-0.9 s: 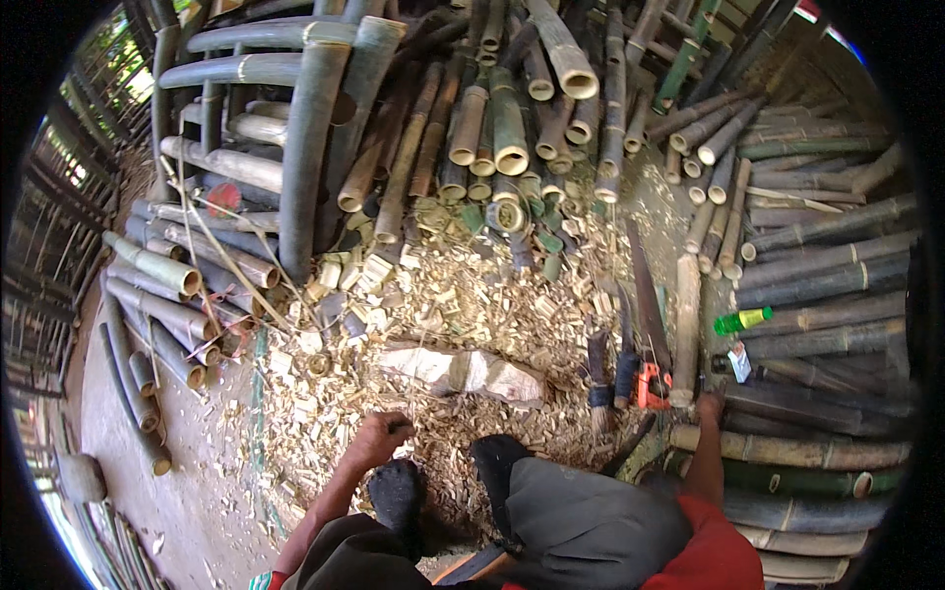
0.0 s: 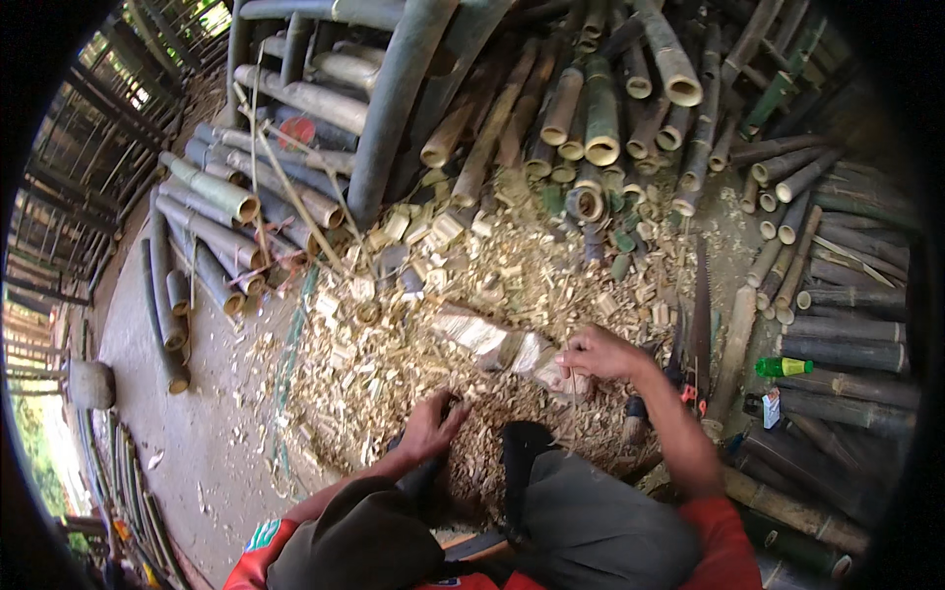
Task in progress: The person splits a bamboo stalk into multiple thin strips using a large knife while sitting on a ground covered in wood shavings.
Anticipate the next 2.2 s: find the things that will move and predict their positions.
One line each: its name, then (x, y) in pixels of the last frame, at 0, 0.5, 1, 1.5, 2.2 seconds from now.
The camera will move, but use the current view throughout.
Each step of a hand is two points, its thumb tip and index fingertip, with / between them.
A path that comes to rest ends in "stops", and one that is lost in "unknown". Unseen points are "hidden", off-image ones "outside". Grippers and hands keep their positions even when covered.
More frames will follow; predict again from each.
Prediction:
left hand: (476, 412)/(465, 405) (454, 435)/(447, 423) (458, 436)/(448, 423) (457, 419)/(446, 412) (441, 429)/(438, 422)
right hand: (558, 354)/(567, 366) (661, 497)/(602, 457) outside unknown

